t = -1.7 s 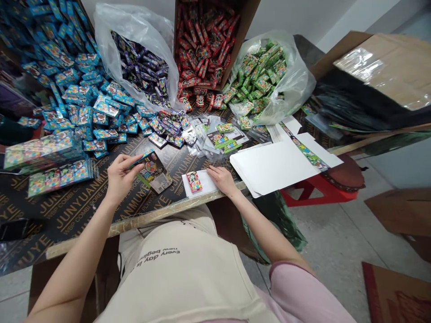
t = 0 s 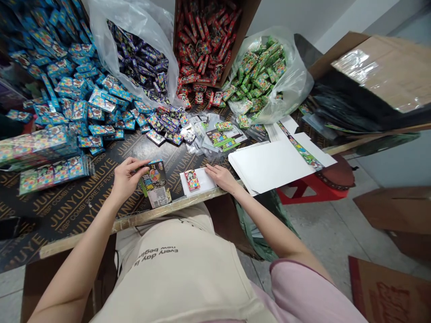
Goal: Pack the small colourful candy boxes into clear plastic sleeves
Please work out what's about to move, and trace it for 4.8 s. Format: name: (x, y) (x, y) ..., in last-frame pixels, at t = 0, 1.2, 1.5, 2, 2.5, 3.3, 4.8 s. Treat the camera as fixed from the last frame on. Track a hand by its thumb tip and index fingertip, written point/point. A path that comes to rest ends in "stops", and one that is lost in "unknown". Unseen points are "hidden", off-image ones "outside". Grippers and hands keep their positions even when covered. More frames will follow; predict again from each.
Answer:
clear printed sleeve of candy boxes: (156, 183) (143, 190) (149, 189) (153, 185) (151, 187) (141, 191) (37, 174)
left hand: (147, 168)/(150, 162) (143, 172)/(141, 174) (144, 173)/(141, 174) (146, 172)/(143, 173) (145, 172)/(143, 173) (148, 170)/(140, 175) (159, 176)/(158, 170)
right hand: (211, 173)/(204, 171) (137, 168)/(146, 167) (189, 148)/(189, 149) (207, 170)/(204, 171) (201, 157)/(205, 159) (142, 169)/(148, 163) (200, 169)/(203, 169)

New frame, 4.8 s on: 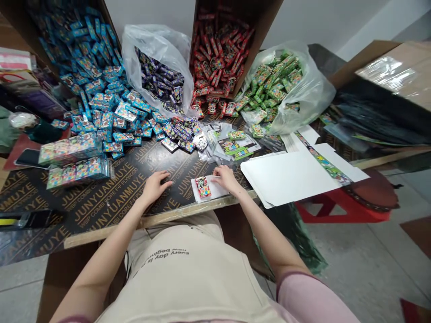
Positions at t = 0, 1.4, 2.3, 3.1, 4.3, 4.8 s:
white sticker sheet: (210, 188) (181, 170) (177, 170) (178, 187) (216, 184) (215, 183)
red candy box: (203, 187) hidden hidden hidden (221, 181) (221, 180)
left hand: (173, 181)/(171, 175) (168, 176)/(155, 159) (170, 180)/(168, 174) (166, 180)/(165, 184) (206, 176)/(203, 174) (183, 177)/(181, 173)
right hand: (212, 177)/(214, 177) (193, 173)/(191, 164) (186, 182)/(184, 173) (188, 179)/(190, 182) (218, 173)/(224, 164) (223, 152)/(225, 148)

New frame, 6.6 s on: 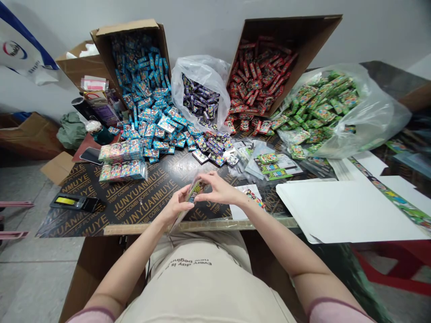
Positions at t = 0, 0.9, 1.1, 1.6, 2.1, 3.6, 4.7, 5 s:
clear sleeve with green printed card: (191, 196) (189, 187) (197, 185) (203, 197) (203, 200) (170, 192) (167, 195) (169, 196)
blue candy box: hidden hidden hidden hidden hidden (186, 149) (199, 188) (196, 193)
left hand: (194, 205)/(200, 188) (187, 181)/(184, 187) (195, 195)/(193, 190) (195, 173)/(201, 178) (202, 188)/(202, 188) (147, 194)/(143, 193) (184, 206)/(185, 180) (185, 204)/(183, 176)
right hand: (194, 200)/(193, 187) (198, 206)/(193, 193) (201, 199)/(200, 189) (218, 174)/(206, 175) (212, 184)/(211, 183) (181, 150)/(181, 143) (197, 199)/(197, 178) (195, 206)/(192, 182)

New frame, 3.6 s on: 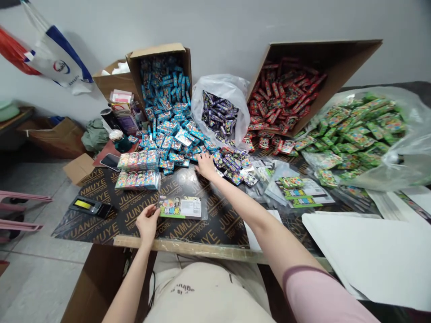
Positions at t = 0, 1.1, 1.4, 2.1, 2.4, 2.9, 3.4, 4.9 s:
clear sleeve with green printed card: (182, 208) (179, 211) (182, 213) (183, 216) (182, 216) (187, 213) (186, 217) (191, 210)
blue candy box: (201, 164) (213, 208) (210, 213) (210, 209) (210, 213) (209, 210) hidden hidden
purple candy box: hidden (216, 174) (216, 174) (216, 174) (216, 174) (216, 174) (215, 173) (212, 208)
left hand: (159, 207)/(155, 205) (195, 225)/(199, 197) (197, 224)/(198, 193) (197, 226)/(197, 192) (197, 223)/(196, 192) (200, 223)/(195, 189) (199, 224)/(207, 207) (202, 219)/(196, 187)
right hand: (195, 164)/(196, 157) (211, 220)/(212, 197) (207, 228)/(206, 201) (209, 221)/(207, 199) (207, 226)/(208, 202) (207, 228)/(210, 197) (212, 178)/(218, 167) (209, 223)/(212, 196)

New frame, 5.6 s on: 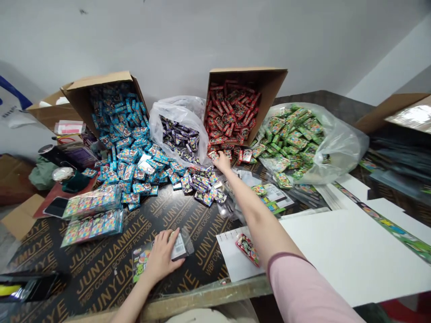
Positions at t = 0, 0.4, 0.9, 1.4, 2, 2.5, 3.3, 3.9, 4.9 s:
clear sleeve with green printed card: (162, 254) (157, 255) (156, 255) (162, 254) (167, 259) (163, 264) (164, 259) (183, 254) (182, 267)
red candy box: (214, 156) (191, 216) (190, 235) (186, 244) hidden hidden hidden hidden hidden
green candy box: hidden (253, 197) (253, 197) (253, 197) (254, 197) (187, 245) (193, 252) (176, 234) hidden
left hand: (179, 260)/(179, 231) (181, 215)/(186, 217) (183, 251)/(176, 226) (175, 264)/(169, 225) (182, 263)/(179, 233) (188, 238)/(185, 242) (176, 273)/(172, 232) (172, 231)/(177, 228) (174, 234)/(171, 223)
right hand: (214, 159)/(218, 152) (198, 213)/(187, 223) (190, 250)/(186, 222) (187, 268)/(182, 229) (246, 193)/(260, 183) (202, 231)/(192, 227) (194, 265)/(188, 232) (186, 218)/(192, 205) (184, 232)/(190, 212)

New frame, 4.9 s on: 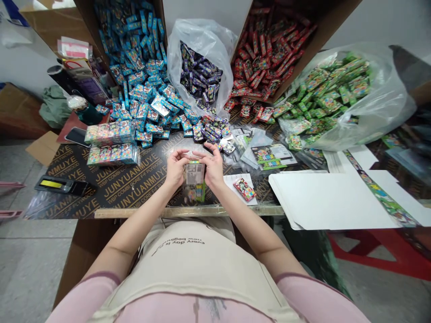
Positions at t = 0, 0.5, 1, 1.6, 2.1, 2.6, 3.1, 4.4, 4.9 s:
left hand: (190, 159)/(188, 152) (189, 158)/(187, 160) (195, 163)/(190, 163) (195, 170)/(197, 170) (194, 170)/(197, 171) (190, 173)/(191, 174) (198, 170)/(191, 175) (189, 172)/(192, 169) (190, 175)/(187, 175)
right hand: (199, 158)/(206, 145) (202, 162)/(205, 158) (201, 162)/(201, 162) (220, 164)/(216, 160) (224, 177)/(222, 182) (196, 166)/(202, 167) (194, 167)/(199, 160) (218, 159)/(222, 161) (189, 169)/(194, 169)

